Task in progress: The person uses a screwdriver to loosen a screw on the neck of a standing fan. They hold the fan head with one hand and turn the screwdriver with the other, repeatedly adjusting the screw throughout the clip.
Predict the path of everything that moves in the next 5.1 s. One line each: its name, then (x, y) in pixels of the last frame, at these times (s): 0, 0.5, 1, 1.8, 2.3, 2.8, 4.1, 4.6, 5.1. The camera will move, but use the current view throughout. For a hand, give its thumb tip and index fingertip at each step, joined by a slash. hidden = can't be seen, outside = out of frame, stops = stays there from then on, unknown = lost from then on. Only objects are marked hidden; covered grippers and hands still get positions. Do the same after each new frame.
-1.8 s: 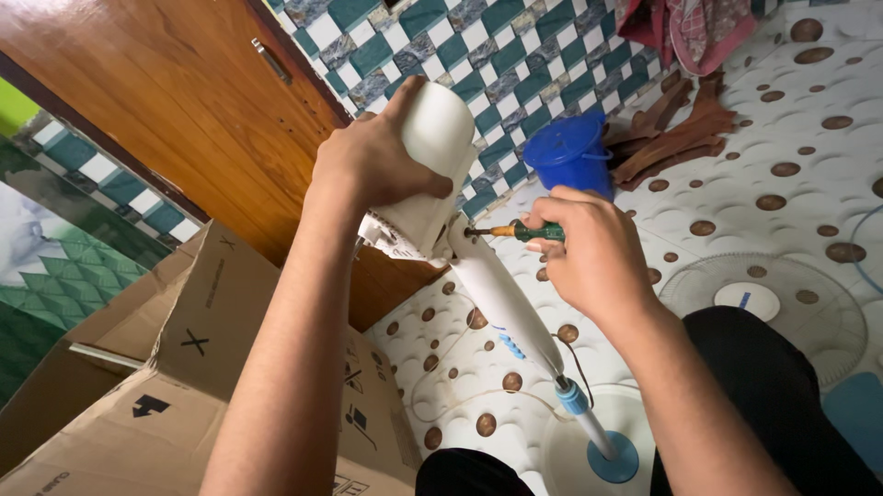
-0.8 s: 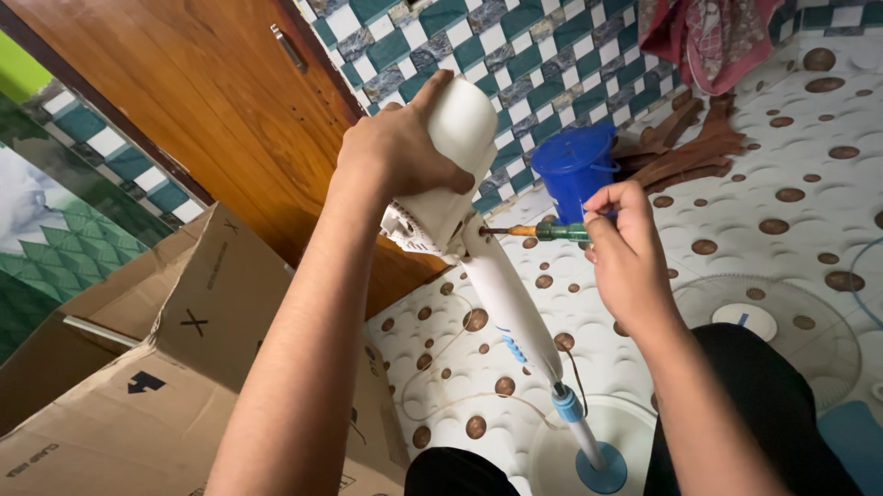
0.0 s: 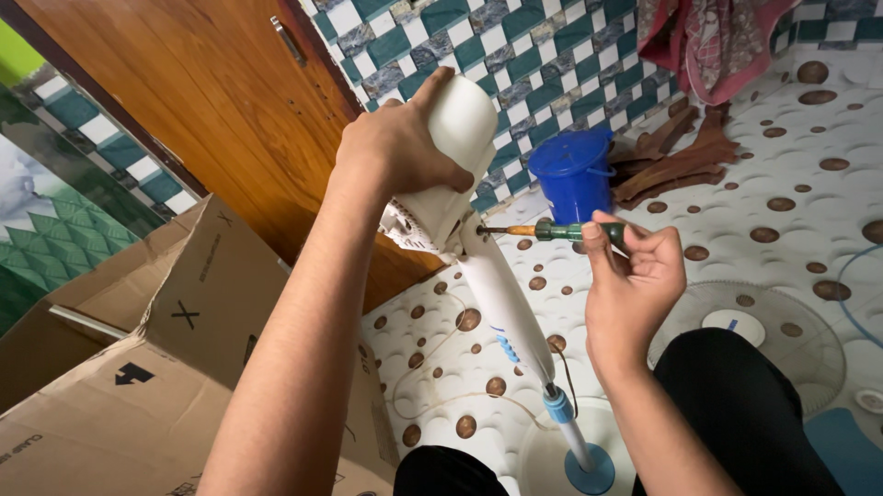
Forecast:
green-handled screwdriver: (549, 230) (545, 230) (539, 232) (540, 231) (536, 234) (532, 236) stops
right hand: (589, 225)/(623, 245) (583, 225)/(616, 247) (570, 232)/(610, 248) (558, 241)/(556, 220) (558, 213)/(565, 255) (548, 224)/(561, 258) (533, 238)/(552, 225) (547, 245)/(550, 224) (563, 248)/(546, 228)

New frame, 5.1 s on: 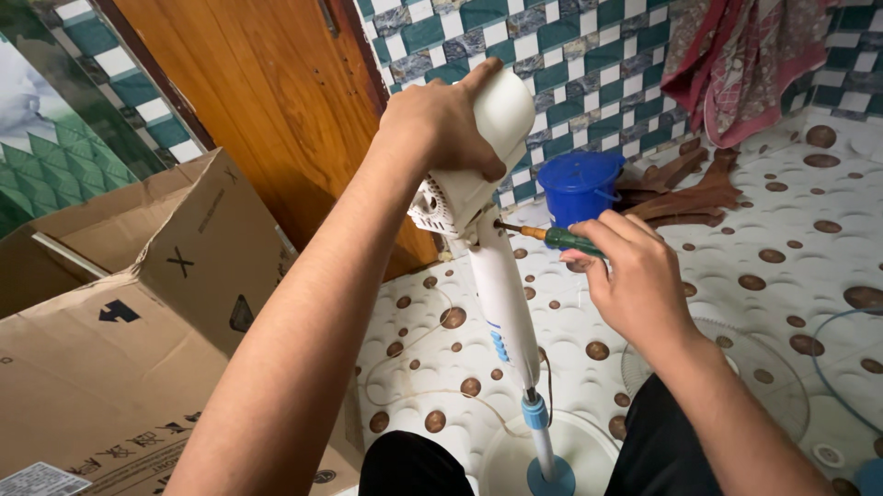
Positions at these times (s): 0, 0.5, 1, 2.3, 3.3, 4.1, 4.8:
green-handled screwdriver: (555, 237) (549, 234) (542, 238) (549, 223) (545, 226) (542, 227) (538, 221)
small dark screw: (498, 223) (494, 224) (487, 227) (480, 224) (497, 218) (511, 217) (512, 219)
left hand: (483, 178)/(494, 57) (479, 177)/(489, 59) (475, 177)/(487, 59) (467, 181)/(466, 61) (481, 172)/(491, 49) (484, 176)/(502, 50) (486, 177)/(501, 51)
right hand: (588, 256)/(577, 233) (578, 249)/(570, 231) (575, 243)/(559, 242) (553, 198)/(536, 244) (544, 223)/(553, 253) (543, 243)/(564, 246) (580, 229)/(544, 204)

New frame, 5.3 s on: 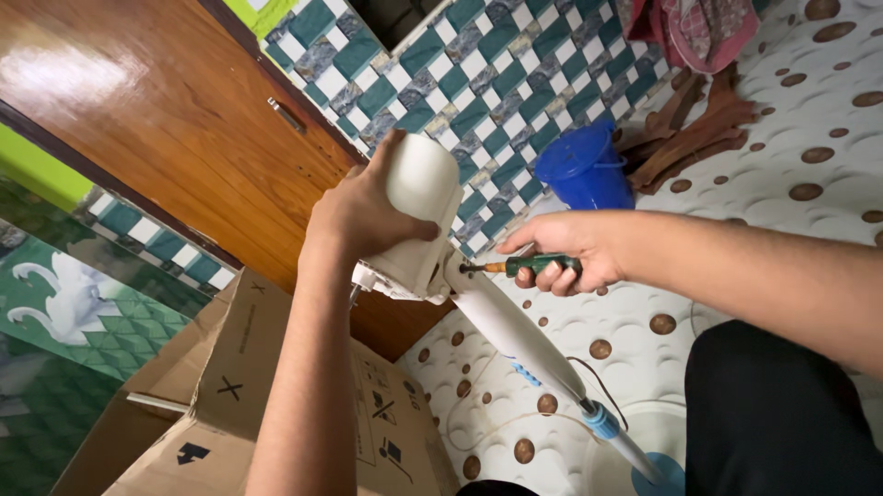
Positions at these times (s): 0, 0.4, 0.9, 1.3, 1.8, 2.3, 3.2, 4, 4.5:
green-handled screwdriver: (519, 266) (514, 268) (497, 268) (496, 267) (486, 267) (485, 267) (512, 268) (488, 270) (489, 271)
right hand: (503, 247)/(509, 264) (505, 262)/(512, 274) (497, 276)/(523, 265) (504, 281)/(507, 259) (516, 273)/(504, 269) (505, 282)/(499, 267) (504, 260)/(508, 270) (509, 274)/(496, 261) (519, 281)/(511, 277)

